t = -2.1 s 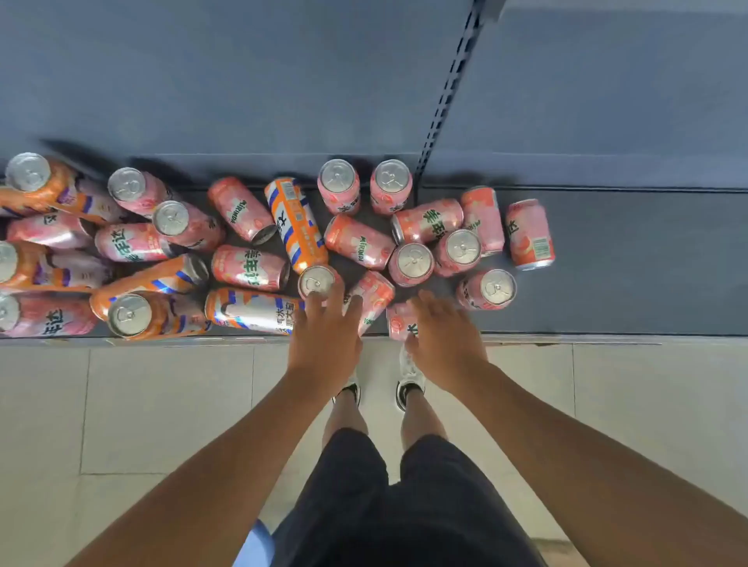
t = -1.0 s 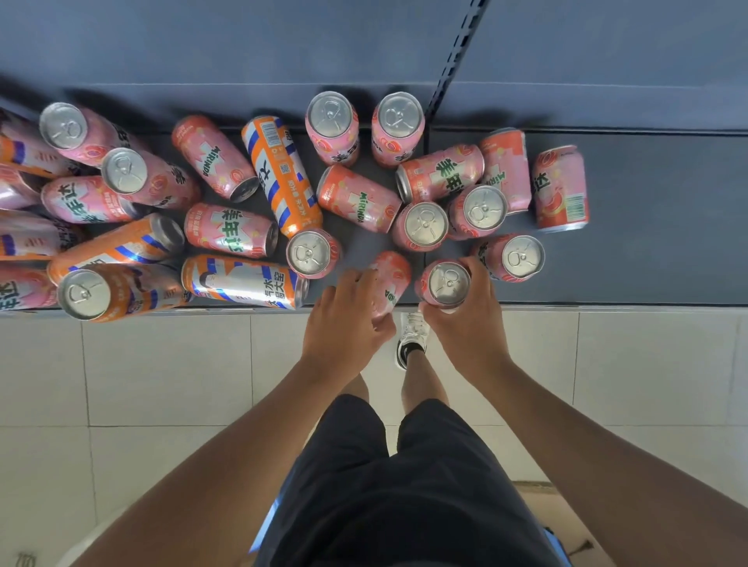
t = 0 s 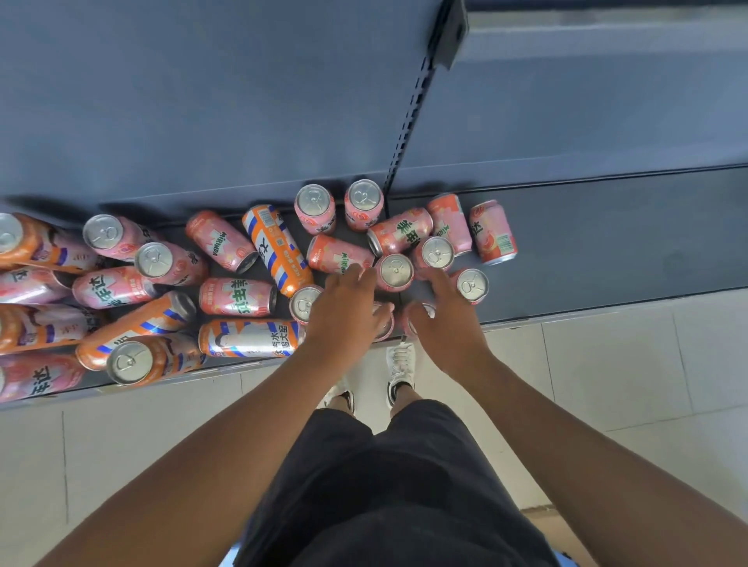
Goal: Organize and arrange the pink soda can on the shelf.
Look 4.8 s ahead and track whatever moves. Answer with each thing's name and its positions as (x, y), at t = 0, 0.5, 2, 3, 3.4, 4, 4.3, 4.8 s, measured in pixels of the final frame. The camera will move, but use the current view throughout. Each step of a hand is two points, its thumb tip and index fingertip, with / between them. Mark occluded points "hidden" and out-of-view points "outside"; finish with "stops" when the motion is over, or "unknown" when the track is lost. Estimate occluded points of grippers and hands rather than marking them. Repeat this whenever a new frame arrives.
pink soda can: (401, 231) (401, 231) (417, 218) (408, 225) stops
pink soda can: (493, 231) (493, 231) (502, 242) (520, 243) stops
pink soda can: (339, 255) (339, 255) (339, 255) (348, 262) (343, 271) (350, 268) (347, 250) (353, 250)
left hand: (388, 303)/(371, 269) (372, 264)/(351, 223) (424, 227)/(420, 200) (369, 255)/(370, 228) (342, 271)/(363, 247) (344, 279)/(359, 240) (356, 269)/(353, 225) (366, 264)/(350, 222)
right hand: (415, 302)/(415, 268) (446, 239)/(458, 199) (495, 252)/(517, 221) (462, 234)/(460, 207) (450, 233)/(468, 202) (445, 235)/(463, 197) (439, 232)/(467, 210) (448, 222)/(455, 196)

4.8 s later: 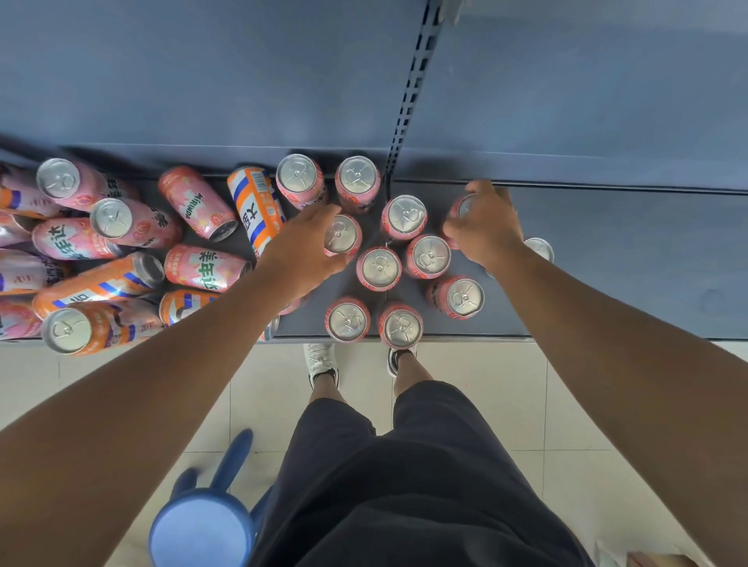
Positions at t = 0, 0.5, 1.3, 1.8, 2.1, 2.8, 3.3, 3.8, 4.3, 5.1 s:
pink soda can: (464, 212) (478, 223) stops
pink soda can: (207, 268) (207, 268) (207, 268) (207, 268) (207, 268) (218, 274) (222, 271) (220, 265) (205, 266) (190, 270)
tall orange soda can: (189, 306) (189, 306) (189, 306) (189, 306) (189, 306) (189, 306) (194, 315) (210, 313) (193, 323) (196, 325)
left hand: (347, 256)/(336, 204) (298, 268)/(277, 220) (89, 374)/(63, 319) (112, 341)/(96, 292) (104, 295)/(92, 248) (184, 280)/(209, 253) (198, 284)/(231, 247) (191, 273)/(234, 245) (180, 283)/(205, 249) (177, 299)/(197, 253)
right hand: (449, 220)/(464, 191) (389, 218)/(397, 173) (185, 327)/(203, 271) (178, 311)/(203, 269) (179, 317)/(191, 279) (219, 348)/(232, 306) (231, 344)/(242, 307) (207, 336)/(213, 291) (201, 351)/(201, 305) (187, 341)/(214, 300)

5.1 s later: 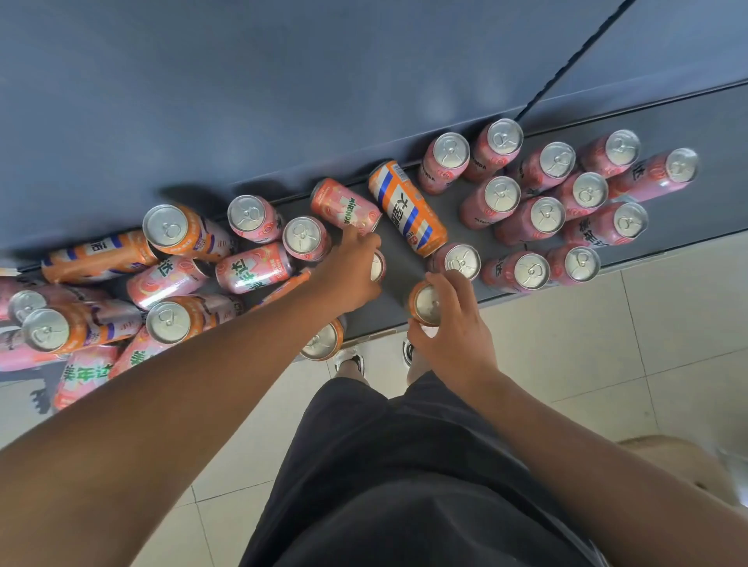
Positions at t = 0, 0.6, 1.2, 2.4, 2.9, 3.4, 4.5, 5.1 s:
pink soda can: (345, 207) (333, 195) (330, 202) (359, 216) stops
tall orange soda can: (407, 208) (399, 201) (397, 201) (416, 192) (417, 195) stops
tall orange soda can: (286, 289) (286, 289) (286, 289) (286, 289) (286, 289) (286, 289) (271, 311) (277, 316)
left hand: (373, 293)/(374, 248) (370, 225)/(368, 209) (356, 232)/(375, 194) (363, 235)/(360, 190) (323, 262)/(307, 226) (232, 341)/(203, 301) (261, 360)/(248, 309) (278, 350)/(256, 316)
right hand: (408, 323)/(425, 278) (410, 240)/(419, 209) (421, 251)/(433, 199) (408, 214)/(427, 163) (390, 220)/(392, 165) (293, 298)/(288, 260) (255, 299)/(256, 271) (258, 293)/(257, 269)

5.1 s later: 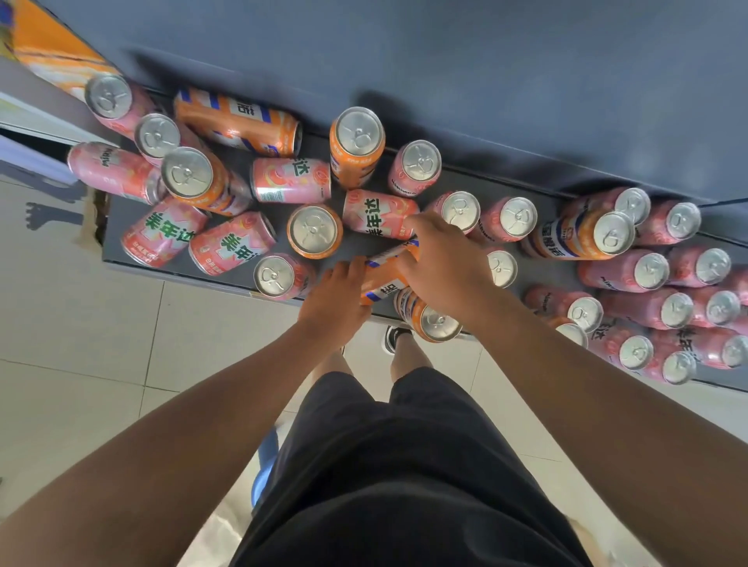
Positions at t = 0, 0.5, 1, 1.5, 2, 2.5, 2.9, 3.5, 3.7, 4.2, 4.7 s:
tall orange soda can: (385, 272) (375, 290) (362, 290) (362, 289) (360, 286) (343, 286) stops
pink soda can: (380, 215) (365, 212) (360, 218) (381, 231) (391, 242) (397, 238) stops
pink soda can: (231, 242) (231, 242) (231, 242) (231, 242) (231, 242) (231, 242) (231, 242) (231, 242) (231, 242) (231, 242) (250, 236)
left hand: (368, 304)/(362, 261) (383, 313)/(370, 263) (369, 318)/(350, 263) (365, 318)/(355, 269) (365, 316)/(355, 263) (345, 323)/(325, 276) (269, 334)/(232, 280) (70, 335)/(37, 277) (95, 312)/(72, 257) (169, 270)/(158, 217) (224, 261)/(225, 216)
right hand: (406, 247)/(408, 222) (365, 237)/(367, 192) (361, 246)/(368, 196) (379, 260)/(382, 205) (389, 260)/(391, 214) (381, 273)/(389, 229) (320, 288)/(323, 234) (136, 301)/(165, 261) (157, 262)/(190, 216) (243, 178)/(257, 141) (261, 192)/(279, 156)

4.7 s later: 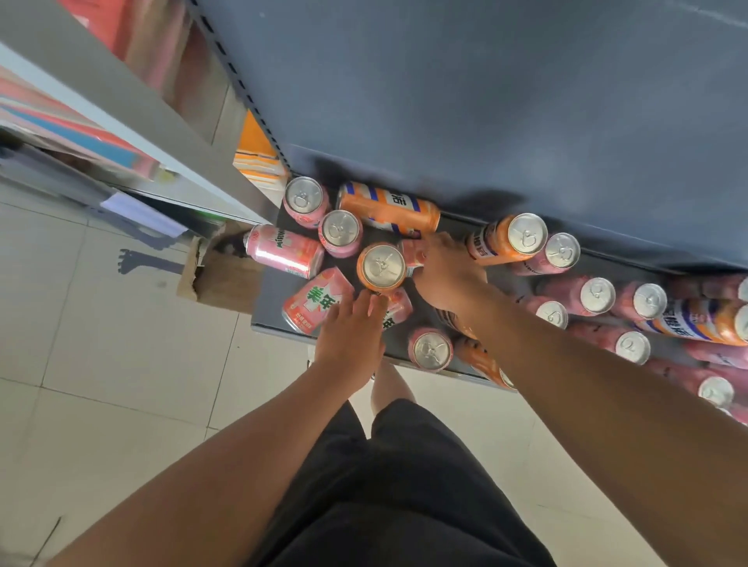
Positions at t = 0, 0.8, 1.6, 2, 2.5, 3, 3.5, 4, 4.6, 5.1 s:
pink soda can: (414, 254) (417, 268) (422, 278) (420, 277) (433, 282) stops
pink soda can: (393, 307) (401, 316) (390, 331) (384, 330) stops
pink soda can: (317, 300) (317, 300) (317, 300) (317, 300) (332, 293) (343, 292) (344, 301) (333, 306) (330, 312) (326, 311)
tall orange soda can: (388, 209) (388, 209) (388, 209) (388, 209) (382, 208) (380, 212) (388, 216) (414, 227) (406, 220) (409, 217)
left hand: (380, 333)/(382, 293) (399, 350)/(393, 305) (393, 355)/(394, 306) (390, 358)/(381, 305) (329, 321)/(325, 283) (341, 314)/(336, 272) (342, 326)/(342, 274) (341, 330)/(332, 284) (329, 334)/(331, 284) (274, 278)/(259, 250)
right hand: (419, 274)/(429, 241) (443, 290)/(440, 250) (431, 296)/(435, 246) (414, 271)/(431, 251) (406, 242)/(417, 207) (382, 240)/(415, 213) (396, 252)/(430, 212) (411, 250)/(438, 206) (394, 238)/(414, 187) (371, 253)/(392, 212)

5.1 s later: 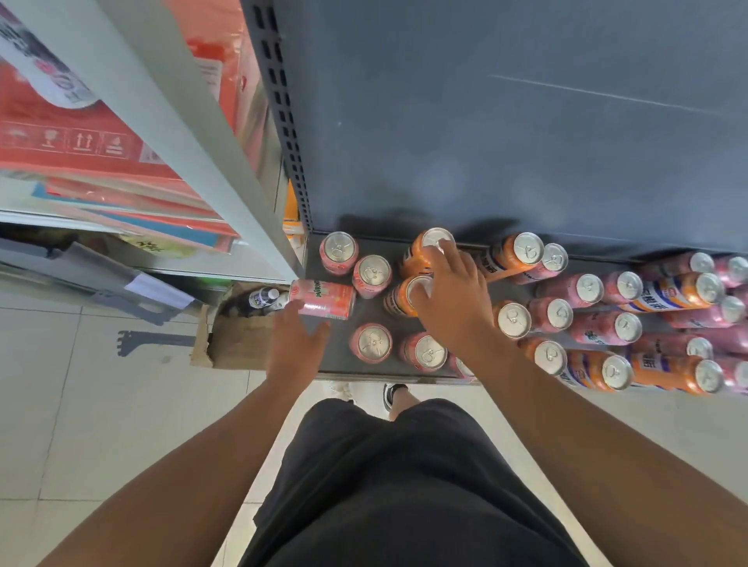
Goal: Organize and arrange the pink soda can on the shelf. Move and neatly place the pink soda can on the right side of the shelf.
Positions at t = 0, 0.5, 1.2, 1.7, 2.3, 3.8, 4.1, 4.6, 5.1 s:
pink soda can: (370, 343) (370, 343) (370, 343) (370, 343) (370, 343) (528, 429) outside outside outside
pink soda can: (323, 299) (327, 300) (337, 310) (331, 312) (331, 312) (390, 425) (692, 497) outside outside
left hand: (327, 321)/(306, 300) (315, 283)/(306, 296) (354, 330)/(342, 294) (344, 390)/(308, 337) (335, 364)/(321, 325) (405, 449)/(431, 353) outside/(675, 410) outside outside
right hand: (418, 283)/(425, 248) (403, 322)/(409, 285) (423, 350)/(420, 316) (412, 408)/(407, 364) (368, 396)/(399, 355) (508, 432)/(511, 408) outside outside outside

